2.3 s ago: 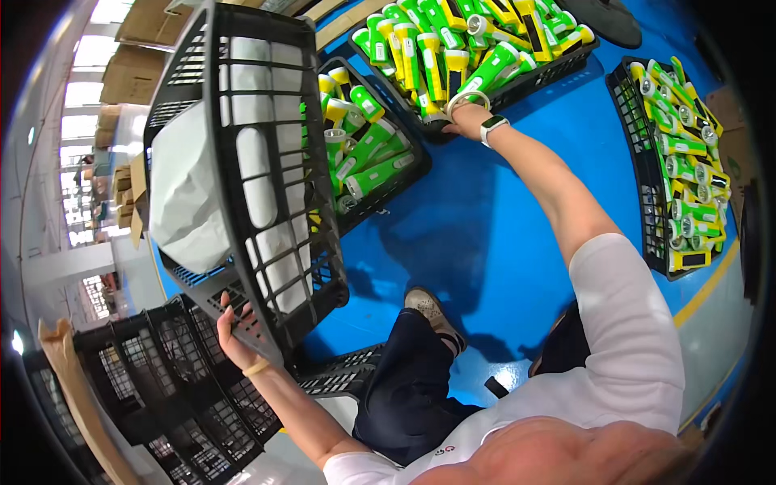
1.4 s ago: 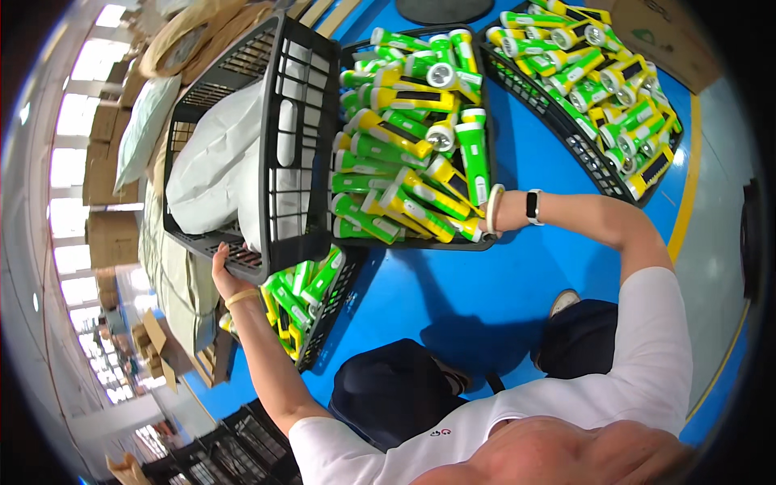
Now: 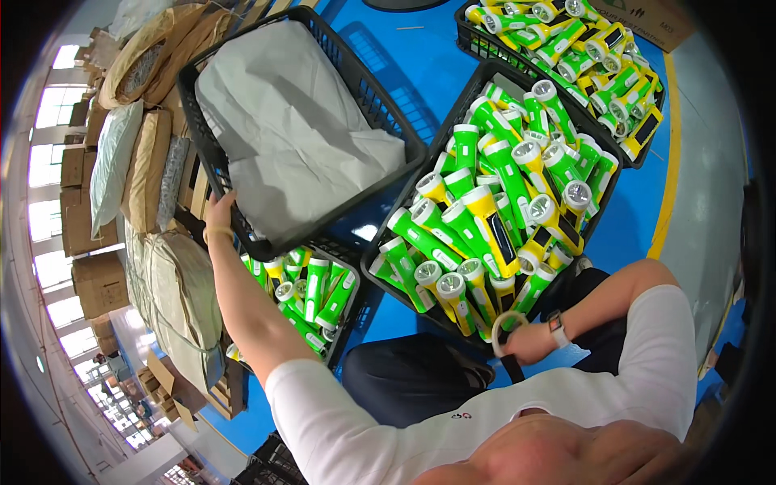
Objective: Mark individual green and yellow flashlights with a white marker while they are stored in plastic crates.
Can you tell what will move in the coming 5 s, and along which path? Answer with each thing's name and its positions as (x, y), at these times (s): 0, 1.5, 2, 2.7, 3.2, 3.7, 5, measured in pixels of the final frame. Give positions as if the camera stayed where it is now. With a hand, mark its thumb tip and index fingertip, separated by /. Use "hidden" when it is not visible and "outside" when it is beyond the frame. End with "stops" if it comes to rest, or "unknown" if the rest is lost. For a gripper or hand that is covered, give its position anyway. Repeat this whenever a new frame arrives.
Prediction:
black crate with grey liner: (297, 127) (312, 158) stops
black crate full of flashlights: (497, 206) (534, 197) (533, 203) (498, 249) stops
roll of white tape: (509, 332) (643, 224) (643, 234) (617, 320) (579, 334) (553, 344) (536, 336)
left hand: (234, 192)/(231, 187) (461, 259)/(477, 255) (472, 264)/(480, 260) (517, 342)/(516, 327) (552, 337)/(551, 335) (498, 323)/(479, 312) (500, 324)/(495, 312)
right hand: (513, 363)/(506, 358) (632, 211)/(628, 220) (631, 221)/(626, 228) (587, 324)/(606, 300) (546, 347)/(560, 318) (530, 338)/(529, 337) (513, 329)/(516, 329)

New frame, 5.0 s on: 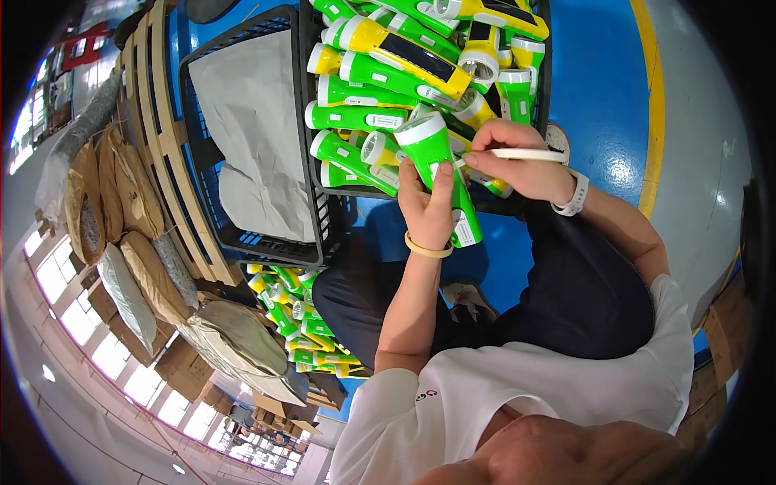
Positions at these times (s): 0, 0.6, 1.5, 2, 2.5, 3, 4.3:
roll of white tape: (526, 155) (509, 152) (490, 180) (511, 160) (497, 161) (491, 221) (487, 166)
green and yellow flashlight: (439, 176) (417, 195) (284, 212) stops
green and yellow flashlight: (352, 161) (352, 161) (340, 157) (371, 186) (415, 187) (368, 192) (411, 200)
left hand: (446, 165)/(432, 150) (415, 180)/(417, 158) (349, 166)/(317, 175) (379, 194)/(349, 167) (410, 193)/(397, 163) (358, 177)/(360, 183) (399, 193)/(410, 164)
right hand: (471, 162)/(480, 160) (449, 178)/(459, 174) (430, 193)/(439, 190) (458, 181)/(456, 182) (434, 196)/(450, 175) (421, 233)/(429, 230) (428, 177)/(445, 153)

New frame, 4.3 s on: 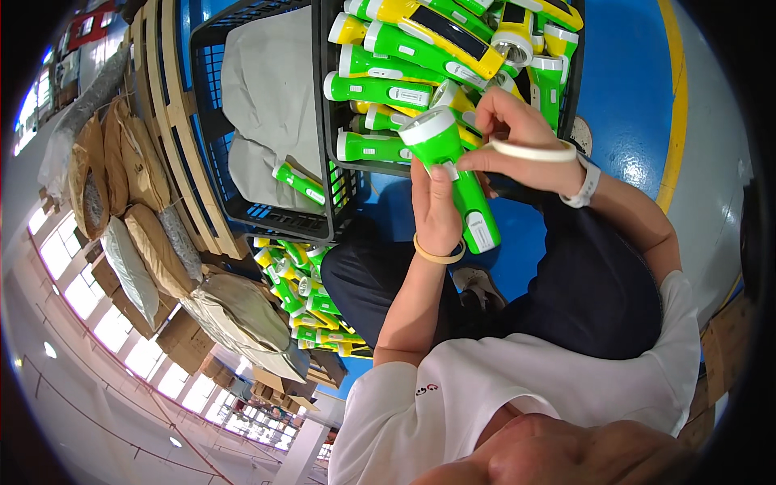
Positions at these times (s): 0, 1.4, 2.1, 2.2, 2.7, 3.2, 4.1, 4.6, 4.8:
roll of white tape: (533, 150) (517, 188) (552, 91) (584, 90) (555, 115) (548, 150) (560, 123) (548, 113) (537, 113)
green and yellow flashlight: (451, 178) (388, 172) (292, 159) stops
green and yellow flashlight: hidden (391, 59) (459, 66) (429, 87) (468, 145) (446, 158) (291, 173) stops
green and yellow flashlight: hidden hidden hidden hidden hidden hidden (482, 129) (466, 152) (458, 146)
left hand: (440, 169)/(450, 139) (373, 144)/(372, 137) (468, 61)/(459, 49) (451, 88)/(442, 66) (481, 160)/(434, 102) (452, 147)/(444, 133) (498, 136)/(485, 106) (455, 146)/(432, 104) (431, 131)/(440, 97)
right hand: (469, 154)/(490, 131) (452, 188)/(453, 194) (505, 141)/(511, 131) (535, 118)/(531, 118) (491, 152)/(499, 144) (480, 150)/(495, 144) (523, 110)/(519, 119) (500, 120)/(497, 131) (481, 145)/(486, 147)

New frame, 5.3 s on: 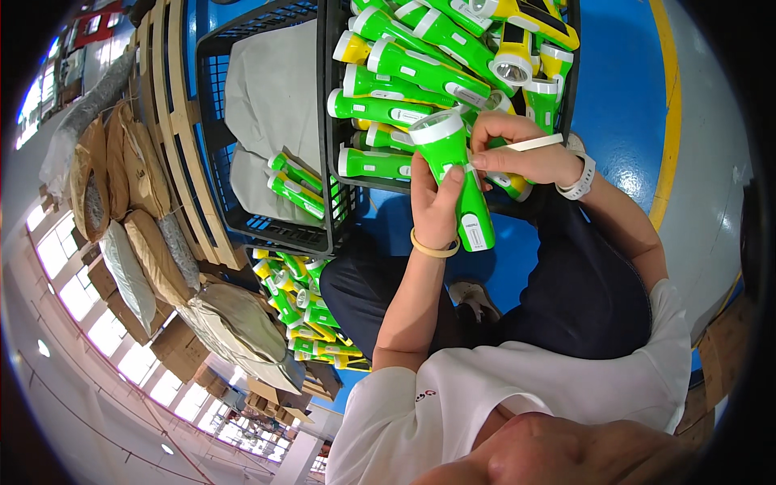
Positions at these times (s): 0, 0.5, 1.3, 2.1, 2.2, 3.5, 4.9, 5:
roll of white tape: (531, 144) (416, 79) (555, 143) (435, 202) (422, 210) (575, 130) (594, 94) (583, 106)
green and yellow flashlight: (453, 177) (295, 190) (307, 150) stops
green and yellow flashlight: hidden (361, 91) (447, 179) (325, 192) (302, 192) (274, 138) stops
green and yellow flashlight: hidden hidden hidden hidden hidden (441, 156) (280, 170) (280, 170)
green and yellow flashlight: hidden hidden hidden hidden hidden hidden (521, 126) (541, 126)
left hand: (444, 163)/(448, 142) (268, 192)/(273, 195) (454, 187)/(436, 128) (301, 177)/(318, 164) (278, 180)/(297, 169) (428, 150)/(433, 116) (489, 141)/(442, 89) (491, 144)/(431, 88)
right hand: (477, 162)/(486, 156) (379, 95)/(381, 89) (472, 175)/(475, 164) (367, 213)/(360, 214) (357, 220)/(350, 222) (485, 138)/(507, 113) (512, 120)/(514, 114) (505, 131)/(508, 131)

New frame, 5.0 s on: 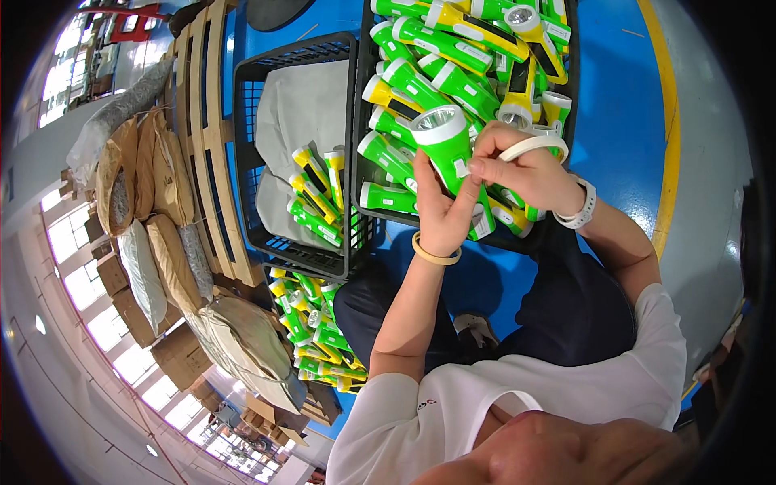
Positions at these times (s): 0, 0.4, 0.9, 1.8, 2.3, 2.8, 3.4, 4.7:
roll of white tape: (533, 149) (523, 172) (500, 232) (535, 121) (518, 148) (507, 243) (535, 124) (495, 220)
green and yellow flashlight: (455, 170) (443, 178) (401, 181) (306, 217) stops
green and yellow flashlight: hidden hidden hidden (450, 156) (446, 172) (404, 189) (346, 171) (346, 171)
green and yellow flashlight: hidden hidden hidden hidden hidden hidden (466, 136) (386, 179)
left hand: (473, 180)/(433, 139) (441, 173)/(436, 148) (396, 167)/(410, 167) (462, 160)/(451, 134) (440, 163)/(448, 146) (389, 173)/(397, 171) (456, 197)/(416, 145) (370, 177)/(372, 176)
right hand: (476, 171)/(481, 170) (462, 177)/(484, 160) (443, 215)/(450, 212) (478, 137)/(481, 139) (465, 162)/(480, 151) (462, 235)/(460, 230) (496, 166)/(505, 162) (426, 219)/(435, 215)

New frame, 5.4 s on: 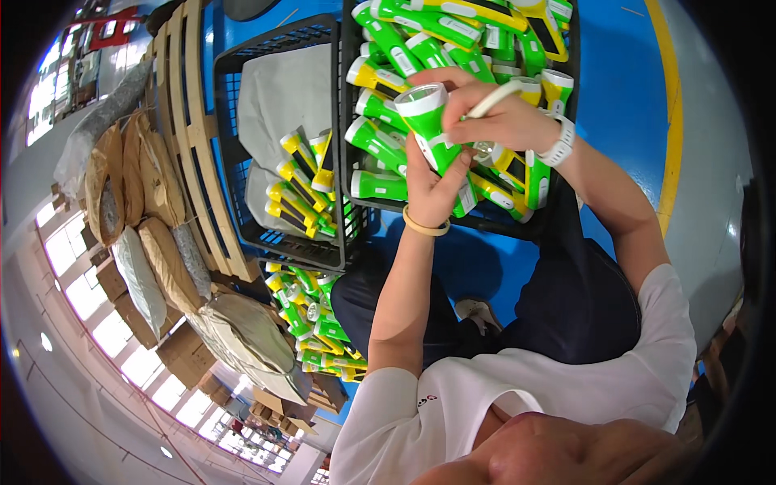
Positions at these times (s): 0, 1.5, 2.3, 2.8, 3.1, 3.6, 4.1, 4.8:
roll of white tape: (495, 99) (535, 220) (565, 112) (554, 165) (540, 167) (539, 175) (545, 156) (579, 127)
green and yellow flashlight: (436, 145) (397, 174) (322, 206) (322, 206) (322, 206) (322, 206) (322, 206) hidden
green and yellow flashlight: hidden (511, 154) (486, 176) (480, 169) (468, 162) (464, 152) (476, 174) (344, 194)
left hand: (465, 157)/(435, 122) (369, 158)/(381, 152) (489, 170)/(486, 144) (487, 179)/(462, 144) (479, 182)/(447, 137) (471, 173)/(440, 141) (460, 169)/(463, 145) (325, 182)/(334, 181)
right hand: (451, 135)/(458, 130) (470, 243)/(475, 238) (531, 101)/(522, 104) (503, 175)/(502, 174) (487, 170)/(490, 166) (485, 171)/(494, 166) (496, 161)/(507, 155) (533, 125)/(533, 121)

